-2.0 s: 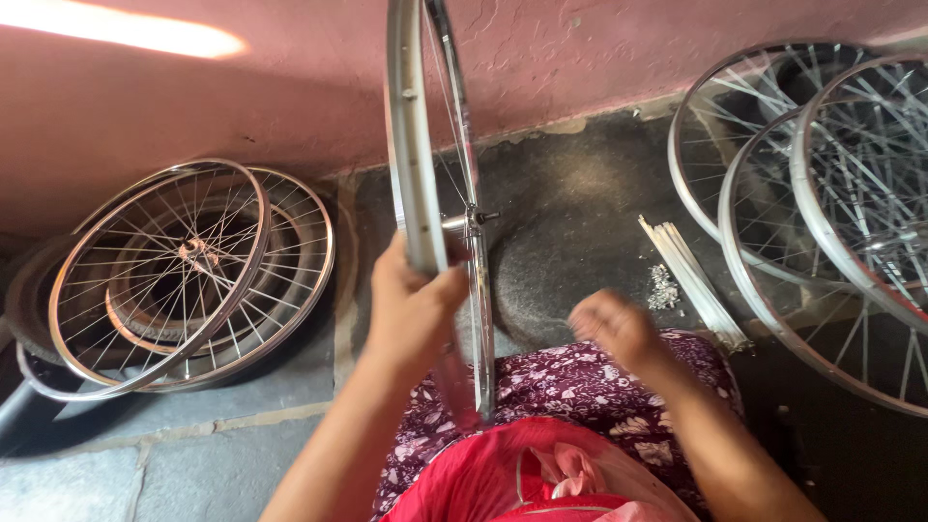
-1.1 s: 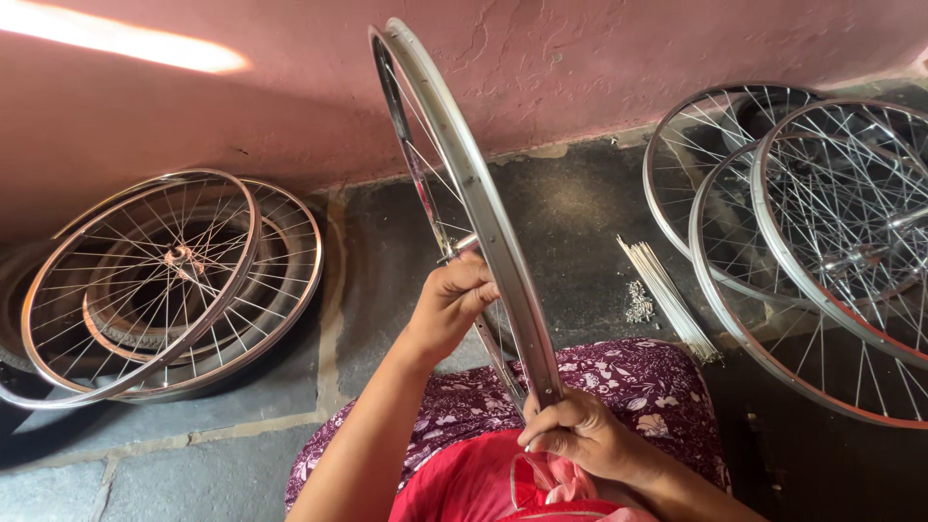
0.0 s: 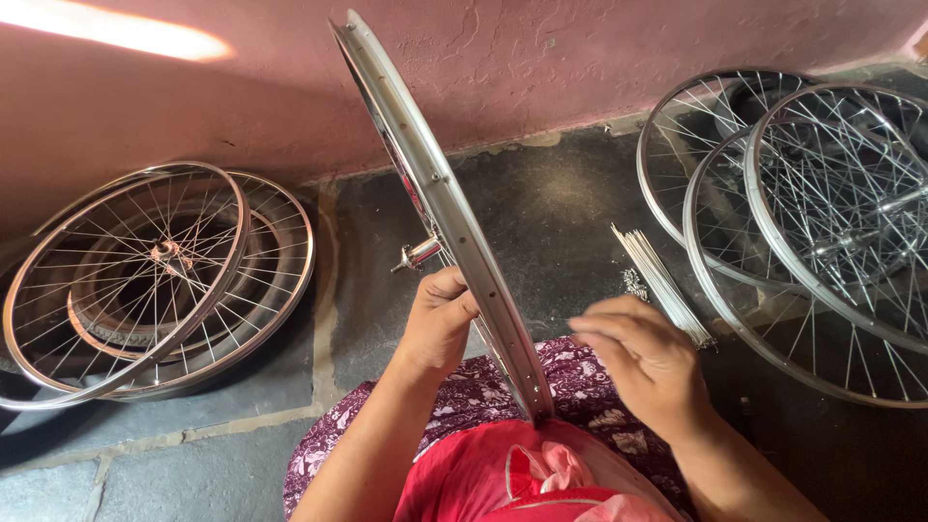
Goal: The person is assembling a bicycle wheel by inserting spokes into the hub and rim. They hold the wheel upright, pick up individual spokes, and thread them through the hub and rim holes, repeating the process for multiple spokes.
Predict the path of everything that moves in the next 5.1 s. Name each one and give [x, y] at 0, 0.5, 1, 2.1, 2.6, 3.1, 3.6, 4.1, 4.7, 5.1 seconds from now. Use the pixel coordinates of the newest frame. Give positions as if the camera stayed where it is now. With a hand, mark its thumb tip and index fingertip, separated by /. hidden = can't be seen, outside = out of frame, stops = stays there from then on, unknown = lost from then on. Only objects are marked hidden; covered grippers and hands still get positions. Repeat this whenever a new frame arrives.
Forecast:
left hand: [486, 296]/[494, 291] [493, 291]/[502, 284] [485, 291]/[497, 280] [494, 289]/[510, 279] [493, 288]/[517, 281] [487, 295]/[503, 301] [482, 295]/[500, 307] [485, 298]/[503, 289] [485, 291]/[502, 298] [484, 297]/[498, 304]
right hand: [584, 340]/[578, 328] [521, 295]/[514, 275] [502, 297]/[500, 285] [518, 312]/[507, 286] [527, 331]/[535, 282] [532, 363]/[540, 317] [527, 367]/[534, 321] [532, 367]/[532, 322] [536, 370]/[535, 329] [514, 400]/[531, 334]

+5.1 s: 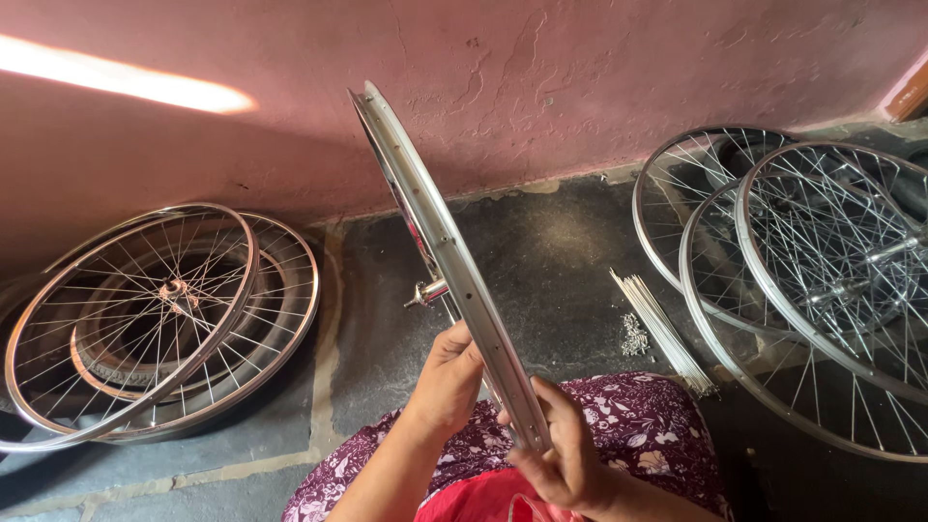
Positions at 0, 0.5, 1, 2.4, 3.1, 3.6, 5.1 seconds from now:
partly spoked silver bicycle wheel: [452, 273] [454, 255] [445, 247] [408, 221] [400, 232] stops
left hand: [487, 341]/[501, 347] [396, 164]/[338, 95] [414, 151]/[381, 123] [357, 126]/[317, 102] [347, 148]/[304, 124] stops
right hand: [517, 448]/[534, 379] [572, 356]/[600, 296] [619, 339]/[647, 309] [685, 344]/[688, 346] [685, 332]/[694, 340] [685, 342]/[690, 350] [475, 397]/[471, 386]

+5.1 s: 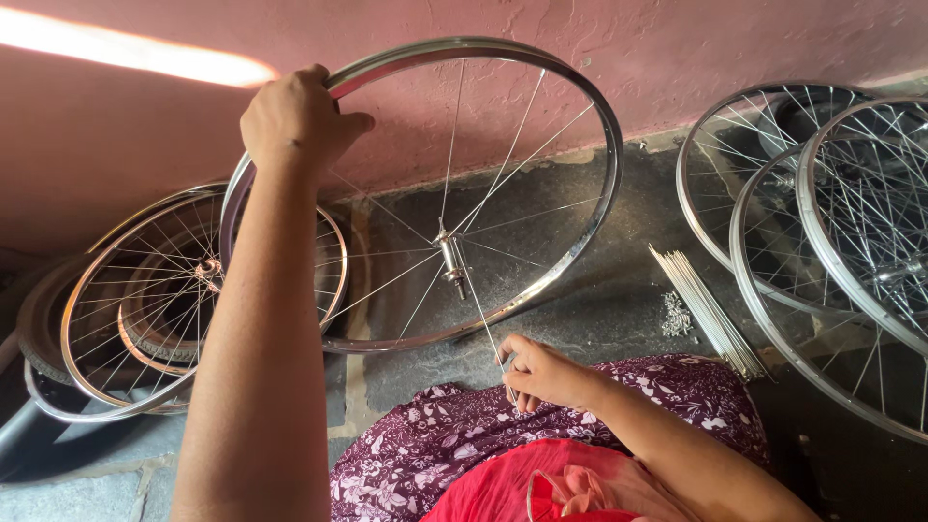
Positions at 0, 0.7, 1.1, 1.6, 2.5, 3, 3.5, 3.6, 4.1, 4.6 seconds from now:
partly spoked silver bicycle wheel: [432, 210] [432, 209] [432, 208] [406, 199] [411, 204] [406, 206] [403, 207] [404, 206] [407, 208] [407, 217]
thin metal spoke: [483, 322] [457, 256] [446, 217] [427, 204] [429, 203] [426, 203] stops
thin metal spoke: hidden hidden hidden hidden [653, 277] [649, 270] [650, 269] [655, 269] [530, 301] [469, 333]
left hand: [370, 127]/[328, 102] [369, 128]/[329, 103] [363, 123]/[325, 102] [323, 111]/[282, 94] [334, 113]/[294, 97] [328, 120]/[286, 106] [314, 116]/[283, 106] [316, 115]/[285, 99] [310, 124]/[278, 113] [313, 140]/[276, 121]
right hand: [505, 376]/[501, 365] [470, 328]/[458, 292] [533, 278]/[539, 257] [720, 331]/[726, 329] [665, 300]/[669, 299] [619, 322]/[623, 319] [626, 313]/[628, 315] [625, 317]/[626, 321] [534, 396]/[536, 388] [493, 418]/[498, 410]

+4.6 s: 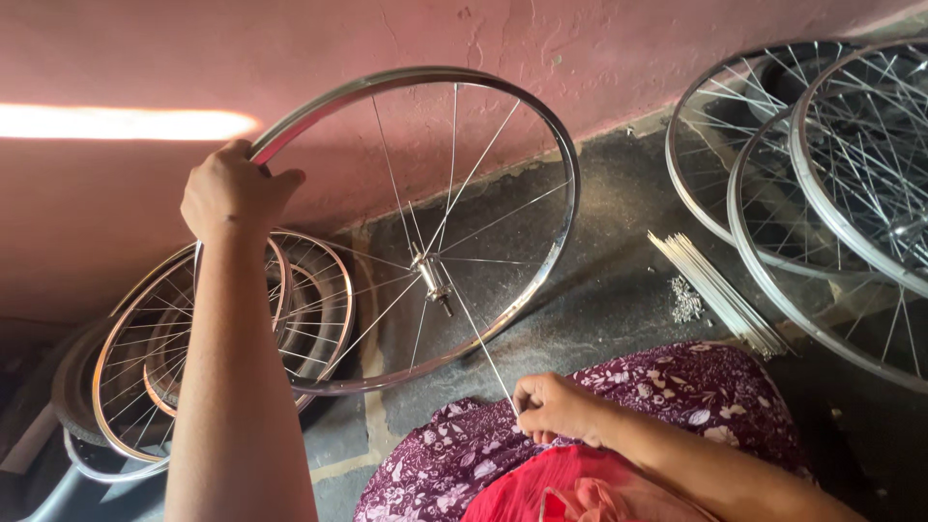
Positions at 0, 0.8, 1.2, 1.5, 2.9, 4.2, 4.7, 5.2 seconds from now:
partly spoked silver bicycle wheel: [403, 239] [410, 245] [410, 237] [412, 238] [429, 220] [422, 216] [419, 226] [431, 230]
thin metal spoke: [481, 345] [486, 336] [487, 335] [488, 333] [446, 211] [429, 212] [423, 221] [430, 218]
thin metal spoke: hidden hidden hidden hidden hidden [559, 293] [512, 329] [511, 325]
left hand: [301, 180]/[264, 168] [311, 183]/[274, 175] [311, 175]/[279, 172] [311, 174]/[279, 173] [382, 127]/[335, 67] [377, 116]/[350, 74] [373, 132]/[329, 92] [393, 134]/[352, 108]
right hand: [517, 427]/[521, 419] [525, 413]/[528, 409] [528, 413]/[530, 408] [530, 409]/[537, 406] [718, 307]/[726, 303] [594, 357]/[581, 351] [515, 342]/[513, 334] [518, 349]/[518, 339]

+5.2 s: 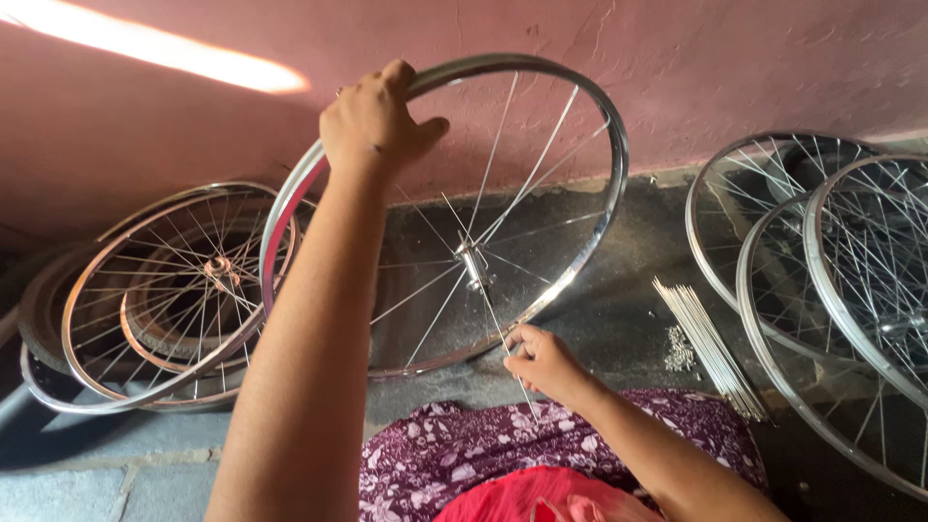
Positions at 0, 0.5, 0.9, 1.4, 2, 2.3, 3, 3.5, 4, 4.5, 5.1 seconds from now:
partly spoked silver bicycle wheel: [454, 228] [457, 227] [445, 229] [447, 228] [509, 222] [516, 213] [504, 210] [460, 232] [457, 227] [462, 231] [455, 251]
thin metal spoke: [503, 338] [504, 334] [475, 318] [447, 226] [458, 262] [463, 256] [438, 268] hidden hidden hidden hidden
left hand: [440, 126]/[406, 91] [440, 130]/[409, 90] [421, 133]/[390, 97] [429, 135]/[396, 97] [489, 111]/[474, 27] [356, 224]/[353, 225] [357, 256]/[364, 267] [419, 111]/[373, 125] [403, 147]/[360, 105] [413, 152]/[372, 107] [394, 164]/[355, 122]
right hand: [506, 362]/[507, 353] [505, 347]/[505, 325] [484, 395]/[470, 323] [488, 328]/[501, 292] [583, 362]/[586, 343] [574, 366]/[576, 352] [578, 368]/[581, 355] [584, 370]/[585, 357] [583, 372]/[586, 358] [588, 374]/[590, 360] [553, 390]/[551, 383]

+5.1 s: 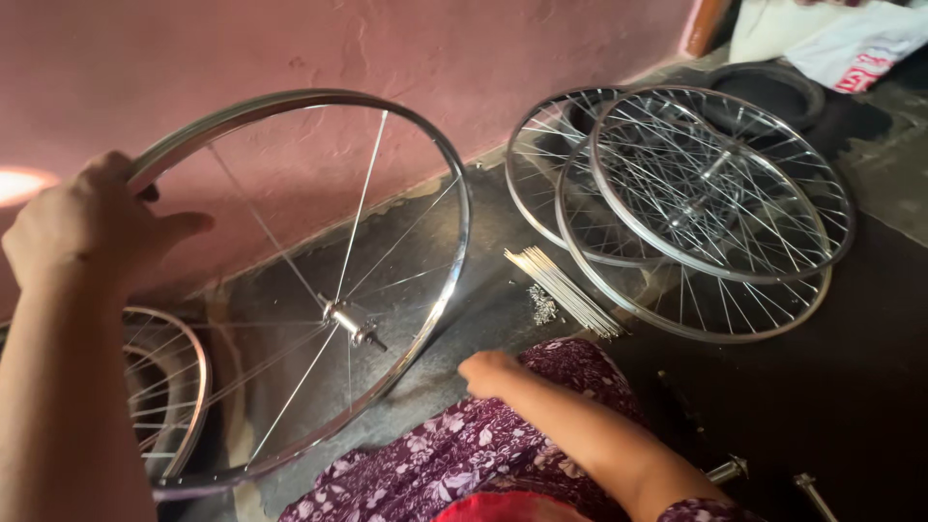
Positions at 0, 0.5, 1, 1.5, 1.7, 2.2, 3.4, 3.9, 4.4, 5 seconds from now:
partly spoked silver bicycle wheel: [312, 297] [310, 305] [337, 311] [315, 283] [296, 280] [299, 287] [301, 293] [303, 294] [299, 293] [296, 290]
thin metal spoke: hidden hidden hidden hidden hidden hidden [521, 282] hidden hidden [403, 353]
left hand: [202, 235]/[134, 205] [225, 243]/[155, 208] [226, 263]/[175, 222] [173, 222]/[117, 179] [145, 224]/[91, 186] [154, 225]/[88, 202] [140, 256]/[86, 250] [150, 259]/[94, 246] [141, 264]/[86, 252] [120, 271]/[61, 261]
right hand: [474, 384]/[470, 379] [437, 432]/[441, 421] [423, 473]/[429, 456] [432, 476]/[439, 458] [440, 378]/[445, 364] [571, 300]/[581, 294] [558, 290]/[560, 282] [525, 390]/[532, 360] [499, 459]/[484, 430] [475, 418]/[462, 391]

